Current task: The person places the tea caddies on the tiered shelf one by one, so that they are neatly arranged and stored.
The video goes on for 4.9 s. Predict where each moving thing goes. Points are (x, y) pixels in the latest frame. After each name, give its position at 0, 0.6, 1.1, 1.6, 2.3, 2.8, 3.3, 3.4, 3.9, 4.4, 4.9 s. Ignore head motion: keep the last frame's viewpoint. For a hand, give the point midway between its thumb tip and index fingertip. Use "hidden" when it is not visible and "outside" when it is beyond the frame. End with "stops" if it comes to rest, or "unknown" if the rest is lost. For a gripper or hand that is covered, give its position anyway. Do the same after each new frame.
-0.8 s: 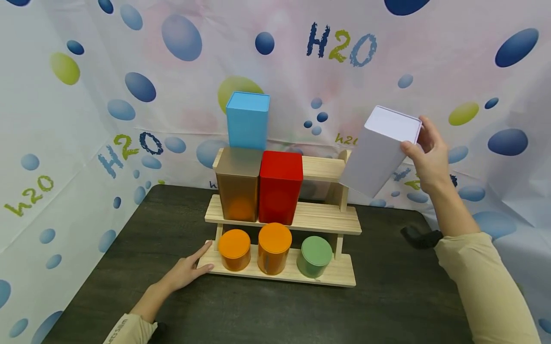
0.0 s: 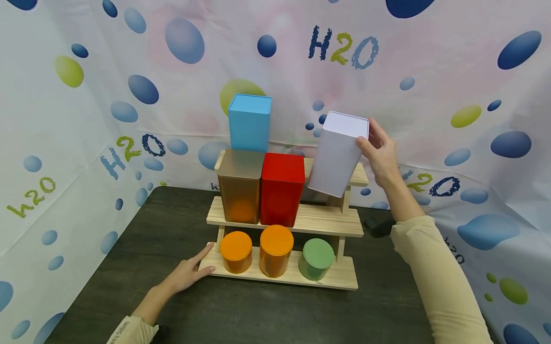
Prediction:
white rectangular tea tin: (338, 154) (332, 148) (326, 144) (317, 139) (307, 137) (297, 136) (292, 135) stops
right hand: (361, 126) (352, 125) (344, 123) (334, 119) (322, 118) (312, 117) (308, 117) stops

